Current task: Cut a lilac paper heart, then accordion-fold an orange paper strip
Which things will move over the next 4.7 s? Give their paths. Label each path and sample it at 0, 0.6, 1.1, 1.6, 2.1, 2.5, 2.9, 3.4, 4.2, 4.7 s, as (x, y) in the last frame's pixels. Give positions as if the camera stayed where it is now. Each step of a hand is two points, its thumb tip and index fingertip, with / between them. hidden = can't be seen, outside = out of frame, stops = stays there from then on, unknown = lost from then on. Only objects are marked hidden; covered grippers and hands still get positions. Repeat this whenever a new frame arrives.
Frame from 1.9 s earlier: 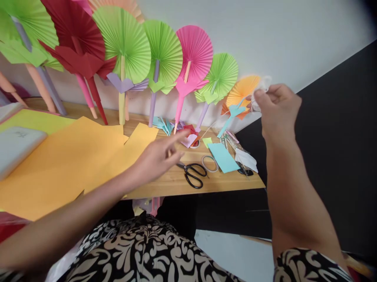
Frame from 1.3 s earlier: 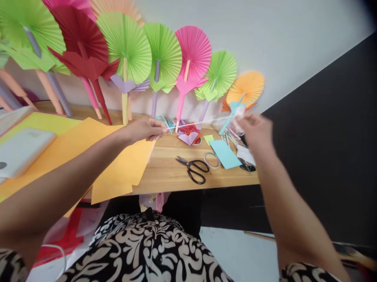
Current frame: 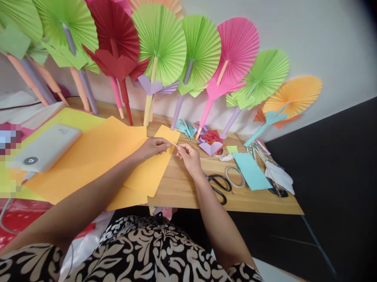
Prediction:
black scissors: (218, 186) (218, 186) (218, 186) (218, 186) (218, 186) (218, 186) (212, 186) (217, 205) (205, 182) (205, 184)
left hand: (173, 145)/(170, 148) (171, 148)/(170, 149) (173, 145)/(170, 147) (170, 146)/(167, 149) (165, 134)/(162, 139) (172, 142)/(166, 145) (171, 143)/(166, 146) (170, 141)/(165, 145) (171, 142)/(166, 145) (171, 146)/(166, 148)
right hand: (178, 146)/(177, 150) (175, 148)/(174, 152) (176, 148)/(175, 152) (174, 151)/(173, 153) (185, 150)/(184, 152) (216, 160)/(213, 157) (215, 191)/(210, 180) (217, 207)/(213, 188) (201, 166)/(193, 176) (200, 170)/(192, 177)

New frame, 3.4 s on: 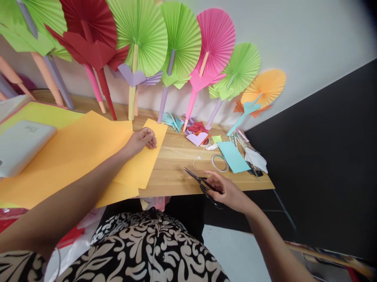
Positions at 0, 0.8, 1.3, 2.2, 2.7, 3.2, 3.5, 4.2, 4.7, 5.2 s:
white string bundle: (211, 146) (211, 146) (211, 146) (211, 146) (208, 149) (230, 152) (278, 145) (228, 157) (215, 153) (233, 133)
black scissors: (205, 186) (193, 168) (193, 170) (183, 181) stops
short piece of white string: hidden hidden (169, 148) (183, 159) hidden hidden hidden hidden hidden hidden
left hand: (158, 134)/(152, 137) (158, 133)/(153, 137) (159, 138)/(154, 140) (187, 149)/(186, 150) (186, 155)/(186, 156) (192, 148)/(189, 150) (180, 151)/(179, 150) (213, 150)/(207, 159) (209, 167)/(200, 174) (216, 205)/(215, 201)
right hand: (205, 190)/(201, 174) (189, 156)/(182, 165) (188, 158)/(182, 167) (179, 182)/(179, 173) (213, 154)/(208, 149) (230, 148)/(228, 151) (275, 143)/(273, 143) (224, 155)/(226, 152) (213, 157)/(217, 156) (231, 133)/(233, 134)

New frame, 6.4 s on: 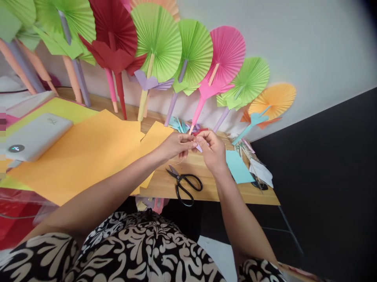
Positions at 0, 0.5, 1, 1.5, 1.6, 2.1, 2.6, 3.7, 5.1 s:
short piece of white string: (195, 142) (186, 140) (189, 140) (185, 157) (185, 157) (198, 146) (257, 154) (187, 146) (202, 155)
left hand: (200, 145)/(198, 146) (192, 142)/(185, 149) (168, 149)/(168, 150) (188, 143)/(183, 145) (189, 145)/(184, 147) (194, 151)/(190, 157) unknown
right hand: (197, 136)/(196, 139) (191, 139)/(188, 139) (213, 139)/(210, 140) (190, 146)/(189, 144) (190, 146)/(189, 144) (206, 138)/(204, 140) (264, 149)/(262, 149) (199, 159)/(199, 155) unknown

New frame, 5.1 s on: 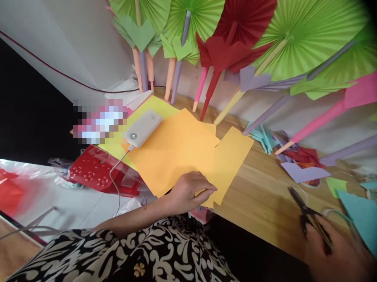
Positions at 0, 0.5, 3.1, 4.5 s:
orange paper strip: (228, 162) (226, 168) (241, 192) (295, 189)
left hand: (214, 190)/(219, 193) (204, 179)/(211, 180) unknown

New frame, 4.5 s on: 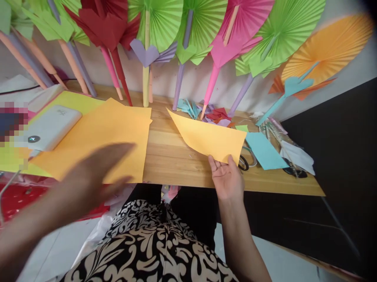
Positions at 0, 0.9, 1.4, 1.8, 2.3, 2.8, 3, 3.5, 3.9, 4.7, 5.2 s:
orange paper strip: (209, 139) (206, 149) (198, 149) (207, 144) (200, 138) (276, 126) (270, 121) (203, 142) (177, 151) (174, 146) (173, 145)
right hand: (230, 153)/(227, 147) (223, 159)/(221, 154) (240, 151)/(228, 148) (279, 147)/(261, 143) (242, 143)/(241, 147) (264, 144)/(278, 132) (270, 140)/(273, 138) (216, 159)/(218, 155) (189, 174)/(181, 168) (186, 188)/(182, 181) (194, 188)/(191, 174)

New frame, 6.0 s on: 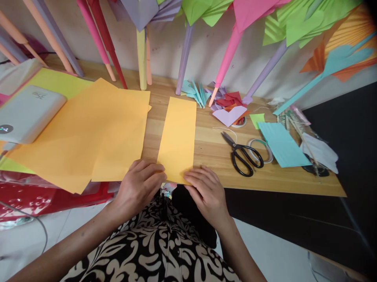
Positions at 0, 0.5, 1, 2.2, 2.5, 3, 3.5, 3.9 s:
orange paper strip: (178, 139) (179, 133) (179, 131) (179, 130) (179, 130) (179, 131) (180, 135) (182, 136)
left hand: (163, 176)/(166, 177) (165, 175)/(166, 177) (167, 172)/(166, 176) (164, 168)/(160, 175) (163, 167)/(158, 175) (162, 166)/(157, 174) (174, 192)/(182, 189) (175, 195)/(185, 188)
right hand: (188, 182)/(183, 177) (189, 177)/(189, 178) (185, 176)/(186, 178) (189, 172)/(192, 177) (189, 171)/(193, 176) (193, 171)/(194, 175) (193, 173)/(192, 166) (194, 172)/(192, 166)

